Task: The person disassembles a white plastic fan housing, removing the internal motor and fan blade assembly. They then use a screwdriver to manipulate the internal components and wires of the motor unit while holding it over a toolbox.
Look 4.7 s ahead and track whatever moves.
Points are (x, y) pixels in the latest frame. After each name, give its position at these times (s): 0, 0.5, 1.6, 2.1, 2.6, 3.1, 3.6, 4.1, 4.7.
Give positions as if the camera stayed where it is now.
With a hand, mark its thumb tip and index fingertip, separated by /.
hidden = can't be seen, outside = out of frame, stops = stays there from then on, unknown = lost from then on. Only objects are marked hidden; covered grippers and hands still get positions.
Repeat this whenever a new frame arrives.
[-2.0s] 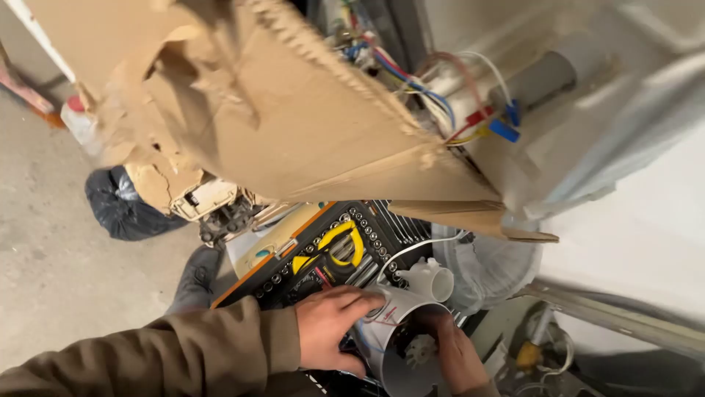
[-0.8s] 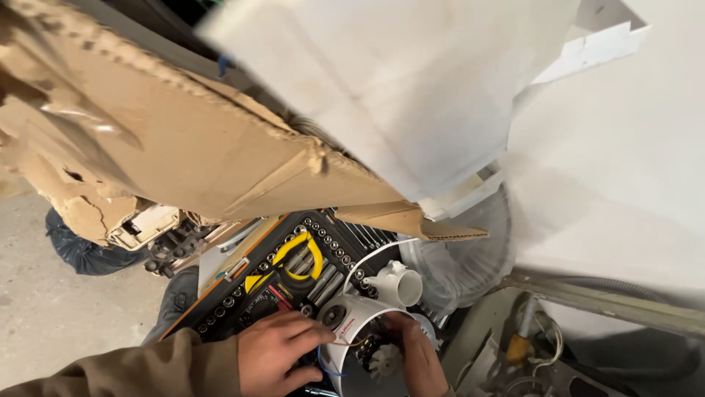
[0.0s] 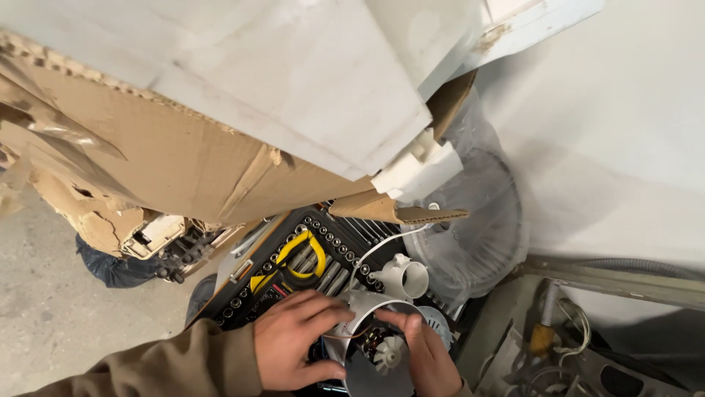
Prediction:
white plastic fan housing with motor: (372, 343) (395, 362) (368, 372) (368, 368) (358, 366) (362, 381) (367, 375) (360, 372) (353, 366)
left hand: (338, 375)/(349, 315) outside/(371, 335) (344, 374)/(365, 359) (351, 386)/(355, 372) (343, 377)/(357, 374) outside/(355, 380) outside outside/(340, 358) outside/(361, 350)
right hand: (416, 312)/(380, 318) (395, 311)/(378, 310) (385, 358)/(376, 345) (392, 350)/(381, 330) (396, 345)/(378, 335) (413, 355)/(377, 336) (415, 356)/(373, 338) (402, 352)/(366, 337) (393, 344)/(367, 326)

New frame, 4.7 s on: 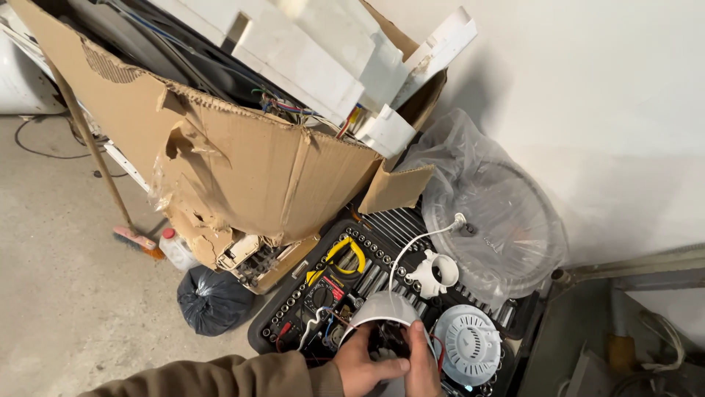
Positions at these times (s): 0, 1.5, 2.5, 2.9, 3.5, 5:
left hand: (403, 366)/(387, 315) (413, 364)/(397, 325) (411, 365)/(393, 312) (408, 363)/(406, 321) (412, 350)/(396, 305) (410, 351)/(398, 311)

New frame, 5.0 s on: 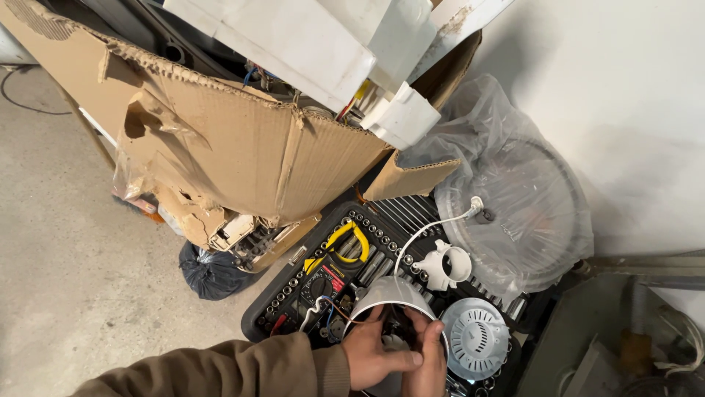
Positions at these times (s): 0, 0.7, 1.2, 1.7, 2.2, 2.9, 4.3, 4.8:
left hand: (414, 361)/(403, 309) (400, 368)/(399, 329) (398, 373)/(390, 324) (401, 379)/(395, 324) (403, 375)/(404, 331) (404, 372)/(390, 321) (396, 374)/(394, 315) (404, 367)/(405, 312)
right hand: (444, 323)/(407, 309) (440, 344)/(407, 320) (438, 349)/(413, 323) (442, 348)/(417, 325) (440, 344)/(413, 324) (445, 340)/(412, 318) (437, 351)/(418, 328) (440, 337)/(413, 318)

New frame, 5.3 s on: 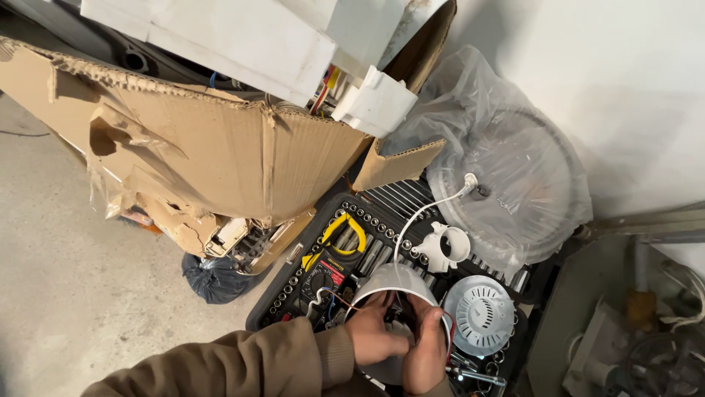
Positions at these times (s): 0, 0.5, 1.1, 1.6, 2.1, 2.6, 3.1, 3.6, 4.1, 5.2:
white plastic fan housing with motor: (394, 313) (395, 312) (394, 312) (395, 312) (394, 312) (397, 312) (401, 312) (401, 309) (413, 313) (413, 314)
left hand: (407, 346)/(403, 291) (408, 341)/(402, 292) (408, 344)/(402, 295) (407, 347)/(404, 302) (409, 347)/(404, 299) (411, 351)/(386, 280) (419, 343)/(388, 279) (414, 336)/(392, 276) (381, 316)/(392, 288) (368, 330)/(386, 261)
right hand: (442, 310)/(412, 294) (442, 307)/(407, 290) (444, 305)/(406, 292) (446, 305)/(407, 289) (447, 304)/(407, 288) (446, 304)/(417, 284) (451, 291)/(414, 287) (433, 279)/(399, 280) (438, 280)/(406, 284) (454, 263)/(426, 291)

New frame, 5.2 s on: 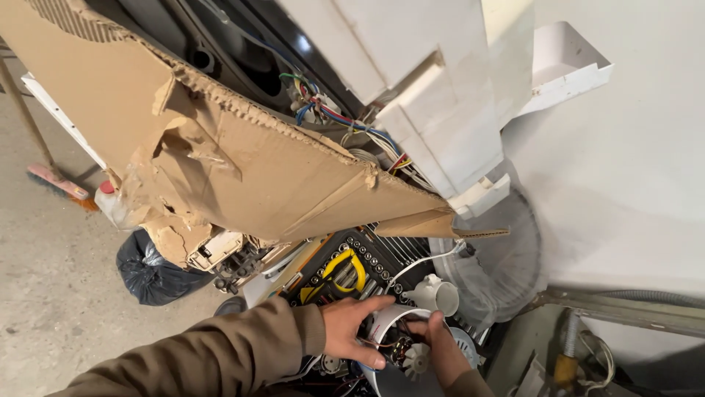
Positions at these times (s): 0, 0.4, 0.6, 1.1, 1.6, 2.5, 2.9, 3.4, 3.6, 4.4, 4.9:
left hand: (379, 365)/(394, 298) (375, 363)/(395, 294) (372, 350)/(394, 318) (372, 315)/(389, 310) (357, 351)/(369, 324) (409, 304)/(411, 292) (379, 304)/(384, 293) (355, 299)/(370, 296) (405, 311)/(413, 310) (412, 302)/(423, 297) (381, 347)/(405, 302)
right hand: (437, 310)/(401, 329) (428, 317)/(406, 325) (430, 317)/(409, 325) (422, 320)/(403, 320) (420, 329)/(405, 316) (428, 308)/(413, 317) (429, 309)/(411, 314) (431, 307)/(401, 319) (433, 306)/(406, 315) (444, 313)/(410, 317) (443, 314)/(411, 315)

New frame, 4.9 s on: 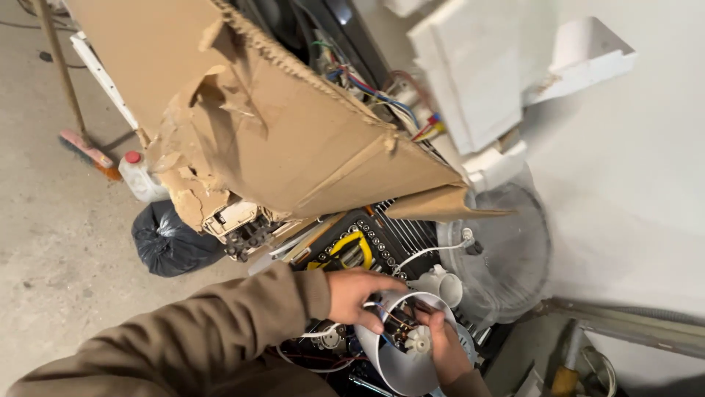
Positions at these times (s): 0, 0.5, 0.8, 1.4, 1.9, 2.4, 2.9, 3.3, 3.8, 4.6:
left hand: (378, 330)/(406, 289) (368, 350)/(414, 294) (367, 351)/(411, 290) (375, 347)/(412, 285) (374, 345)/(410, 285) (376, 339)/(416, 284) (375, 343)/(415, 287) (373, 346)/(415, 289) stops

